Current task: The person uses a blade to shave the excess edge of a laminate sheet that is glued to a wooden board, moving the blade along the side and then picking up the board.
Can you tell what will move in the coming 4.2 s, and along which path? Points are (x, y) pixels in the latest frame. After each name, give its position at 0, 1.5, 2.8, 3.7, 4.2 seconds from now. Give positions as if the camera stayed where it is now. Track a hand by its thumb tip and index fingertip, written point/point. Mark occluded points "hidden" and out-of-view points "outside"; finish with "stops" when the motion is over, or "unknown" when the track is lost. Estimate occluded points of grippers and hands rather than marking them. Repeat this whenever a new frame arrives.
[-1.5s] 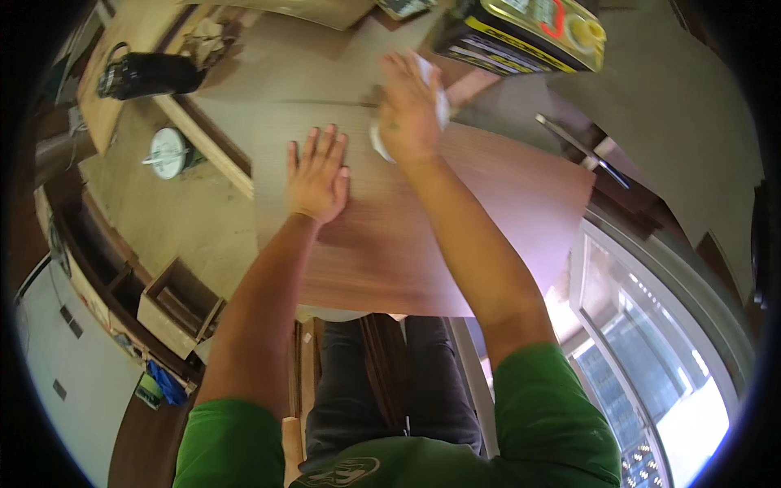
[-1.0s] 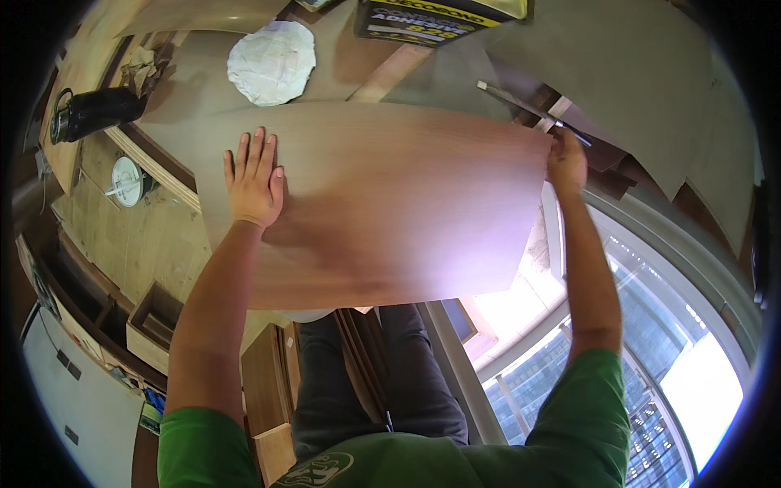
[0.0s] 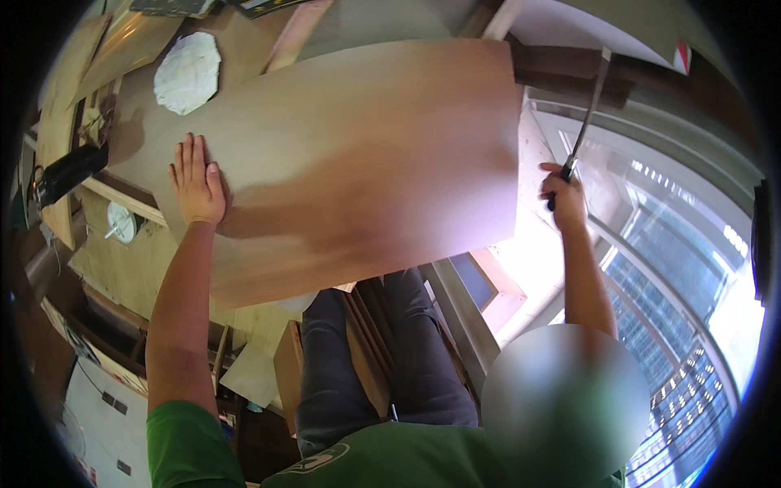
long flat file blade with black handle: (581, 132) (619, 228) (522, 198) (521, 237) (537, 234)
left hand: (211, 164)/(199, 135) (423, 114)/(410, 75) unknown
right hand: (548, 181)/(543, 171) (569, 248)/(565, 246) (492, 221)/(491, 204) (479, 242)/(486, 231) (490, 249)/(493, 243)

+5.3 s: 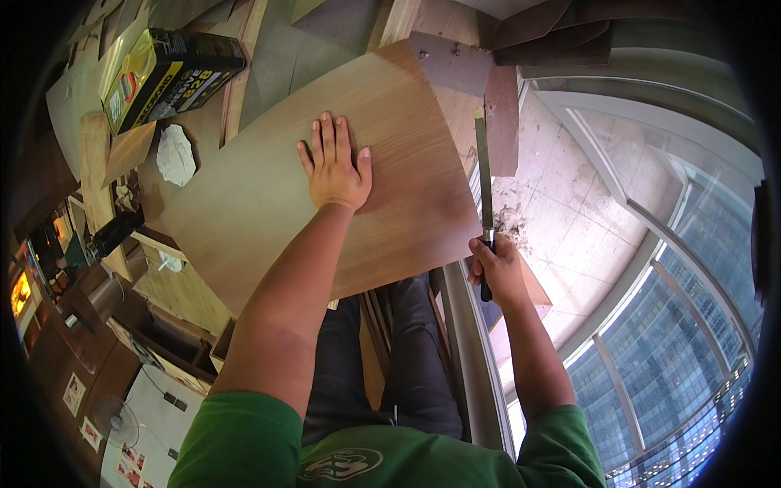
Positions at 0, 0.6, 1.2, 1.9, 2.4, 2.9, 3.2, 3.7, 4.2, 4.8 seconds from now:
long flat file blade with black handle: (486, 205) (485, 211) (477, 210) (481, 212) (483, 219) (480, 217) (491, 228) (488, 253) stops
right hand: (473, 239)/(474, 248) (485, 241)/(482, 254) (476, 240)/(483, 260) (480, 240)/(491, 258) (479, 235)/(491, 251) (472, 220)/(483, 237) (490, 249)/(496, 272) (484, 274)/(496, 289) (480, 257)/(487, 268) (479, 256)/(488, 273)

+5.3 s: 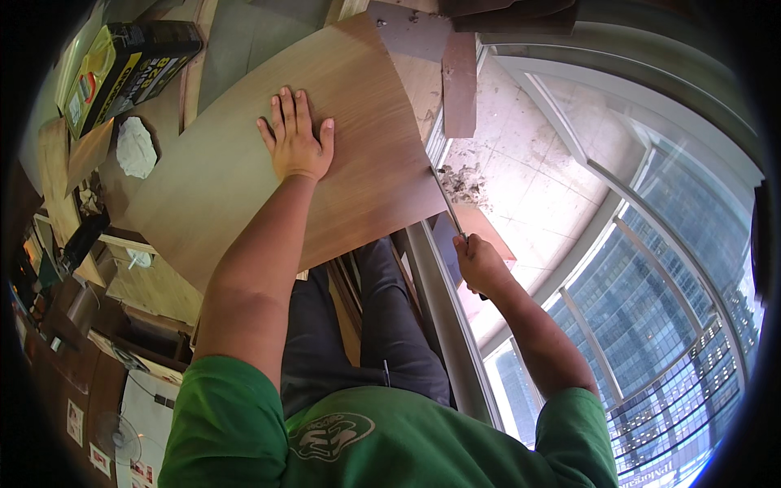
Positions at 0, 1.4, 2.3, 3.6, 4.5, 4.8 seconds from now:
long flat file blade with black handle: (458, 227) (449, 214) (455, 230) (452, 222) (465, 202) (456, 197)
right hand: (457, 237)/(464, 257) (443, 215)/(453, 235) (449, 234)/(456, 249) (451, 232)/(456, 245) (447, 225)/(447, 225) (438, 205)/(436, 201)

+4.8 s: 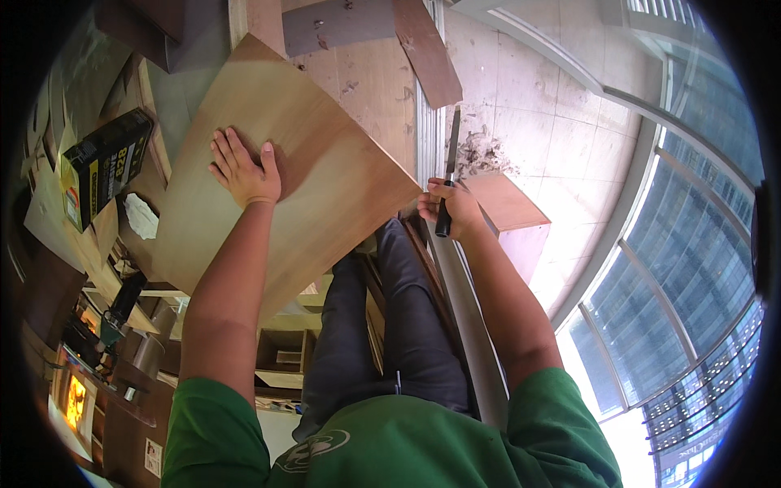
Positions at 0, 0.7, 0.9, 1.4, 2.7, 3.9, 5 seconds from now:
long flat file blade with black handle: (449, 171) (462, 172) (442, 186) (437, 203) (448, 210) (450, 208) (354, 122)
left hand: (268, 143)/(228, 128) (272, 138)/(230, 123) (273, 139)/(231, 124) (283, 134)/(254, 103) unknown
right hand: (430, 185)/(429, 181) (453, 202)/(463, 197) (446, 214)/(458, 212) (440, 224)/(450, 243) (442, 215)/(460, 237) (442, 215)/(457, 229) (363, 147)/(374, 170)

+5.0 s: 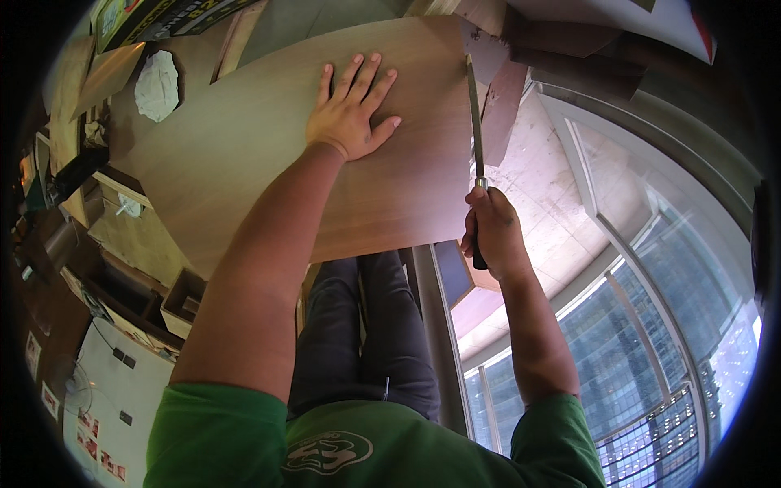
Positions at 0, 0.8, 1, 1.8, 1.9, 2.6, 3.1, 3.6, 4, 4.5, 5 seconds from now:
long flat file blade with black handle: (480, 161) (486, 163) (482, 166) (483, 171) (486, 171) (488, 196) (494, 180) (486, 212) (493, 208) (487, 207) (478, 215)
right hand: (479, 186)/(466, 205) (480, 173)/(481, 196) (476, 169)/(476, 191) (469, 166)/(474, 186) (473, 159)/(479, 181) (478, 196)/(486, 219) (486, 188)/(490, 209) (473, 214)/(479, 229) (486, 220)/(492, 240) (475, 210)/(480, 229) (469, 210)/(473, 229)

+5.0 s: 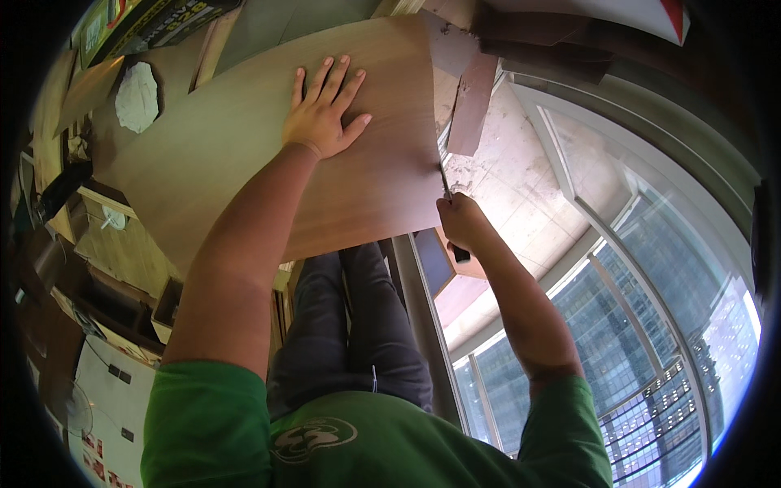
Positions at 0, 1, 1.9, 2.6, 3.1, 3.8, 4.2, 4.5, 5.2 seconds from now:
long flat file blade with black handle: (449, 203) (446, 211) (453, 173) (453, 199) (474, 175) (459, 118) (456, 111) (463, 102) (463, 112)
left hand: (367, 115)/(364, 71) (350, 111)/(348, 68) unknown
right hand: (440, 198)/(445, 216) (443, 217)/(445, 229) (435, 183)/(436, 175) (430, 209)/(431, 201) (453, 192)/(480, 173) (436, 133)/(459, 111) (435, 130)/(457, 107) (443, 121)/(463, 97) (444, 132)/(459, 107)

